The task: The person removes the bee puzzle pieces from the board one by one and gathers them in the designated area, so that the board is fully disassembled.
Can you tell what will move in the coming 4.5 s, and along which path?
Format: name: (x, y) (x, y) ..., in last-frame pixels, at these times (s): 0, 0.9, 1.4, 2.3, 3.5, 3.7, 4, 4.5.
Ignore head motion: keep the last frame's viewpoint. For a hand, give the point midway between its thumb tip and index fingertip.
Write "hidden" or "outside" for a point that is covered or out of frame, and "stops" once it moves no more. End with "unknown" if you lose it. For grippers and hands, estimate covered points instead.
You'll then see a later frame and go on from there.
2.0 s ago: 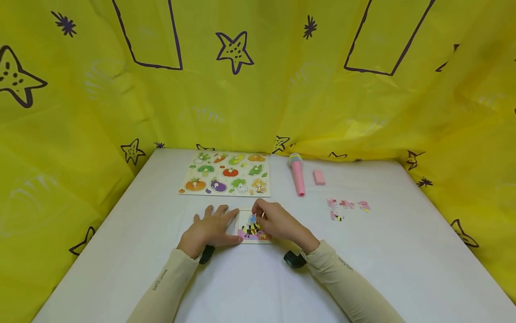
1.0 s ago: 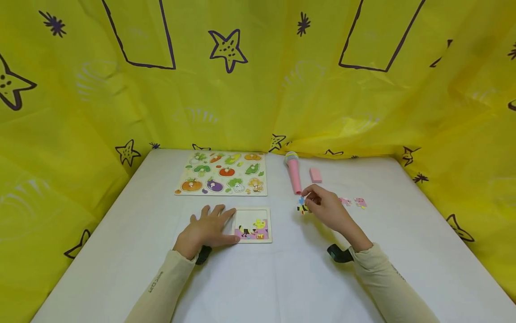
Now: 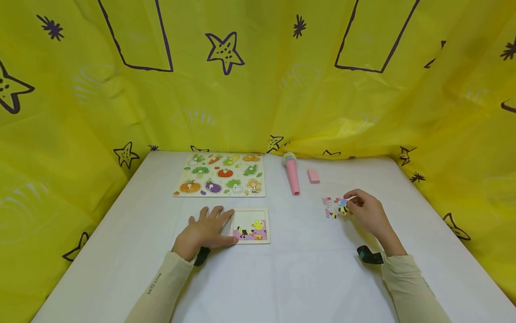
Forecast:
right hand: (349, 201) (351, 211) (352, 213) (282, 212) (259, 227) (258, 227) (258, 225) (262, 220)

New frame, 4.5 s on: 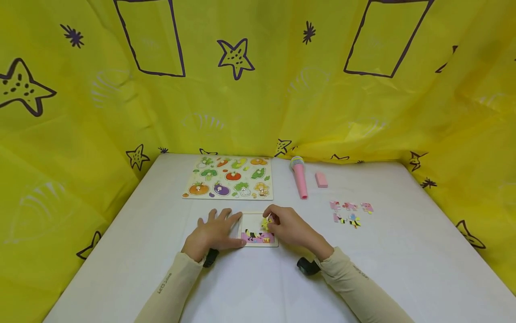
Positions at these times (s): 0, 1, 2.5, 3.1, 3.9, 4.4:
puzzle piece with yellow bee head: (266, 223) (306, 212) (361, 208) (371, 218) stops
right hand: (270, 223) (311, 209) (370, 202) (380, 215) (379, 220) (362, 208)

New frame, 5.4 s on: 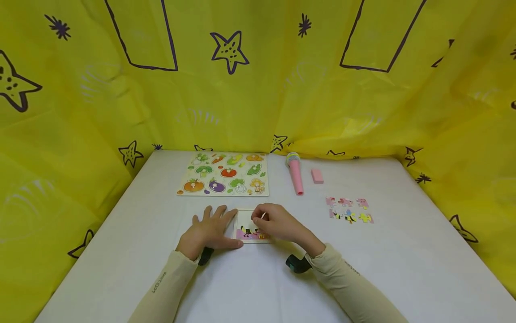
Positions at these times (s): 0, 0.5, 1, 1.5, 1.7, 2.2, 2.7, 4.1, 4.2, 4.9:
pink corner puzzle piece with bee stripes: (243, 234) (243, 234) (243, 234) (243, 234) (243, 234) (241, 232) (241, 232) (300, 214) (305, 215) (339, 223)
right hand: (257, 222) (245, 235) (248, 231) (251, 230) (251, 230) (250, 230) (245, 226) (304, 210) (309, 210) (341, 218)

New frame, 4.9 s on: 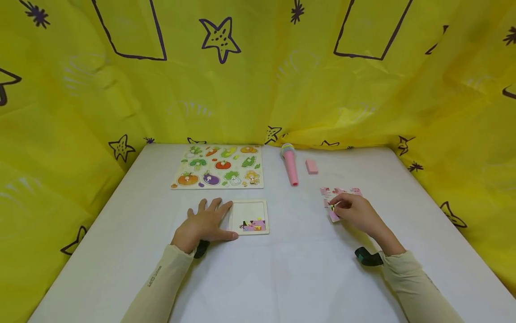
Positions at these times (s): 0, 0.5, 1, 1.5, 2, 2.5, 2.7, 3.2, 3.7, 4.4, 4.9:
pink edge puzzle piece with black-yellow tab: (247, 226) (247, 226) (247, 226) (247, 226) (247, 226) (247, 226) (246, 226) (245, 225) (253, 222) (296, 219) (336, 212)
right hand: (336, 209) (335, 213) (336, 215) (315, 207) (275, 211) (254, 227) (253, 227) (252, 226) (261, 220) (303, 217) (344, 209)

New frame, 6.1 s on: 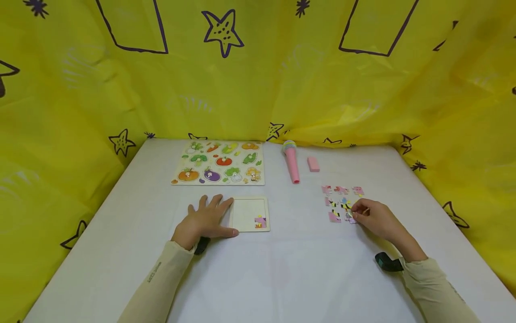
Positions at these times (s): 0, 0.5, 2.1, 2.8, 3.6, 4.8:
pink corner puzzle piece with orange honey pot: (260, 223) (260, 223) (260, 223) (260, 222) (261, 221) (317, 212)
right hand: (356, 216) (352, 211) (260, 222) (261, 225) (263, 217) (321, 208)

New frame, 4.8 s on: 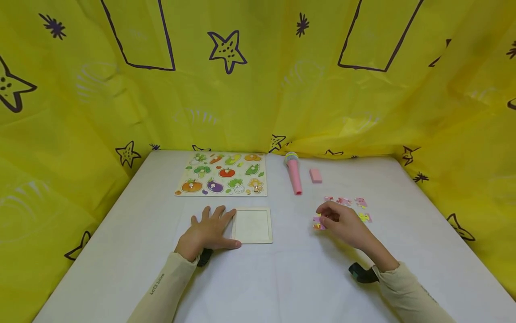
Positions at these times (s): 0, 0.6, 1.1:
pink corner puzzle piece with orange honey pot: (319, 223) (357, 224) (375, 228)
right hand: (323, 218) (357, 220) (381, 224)

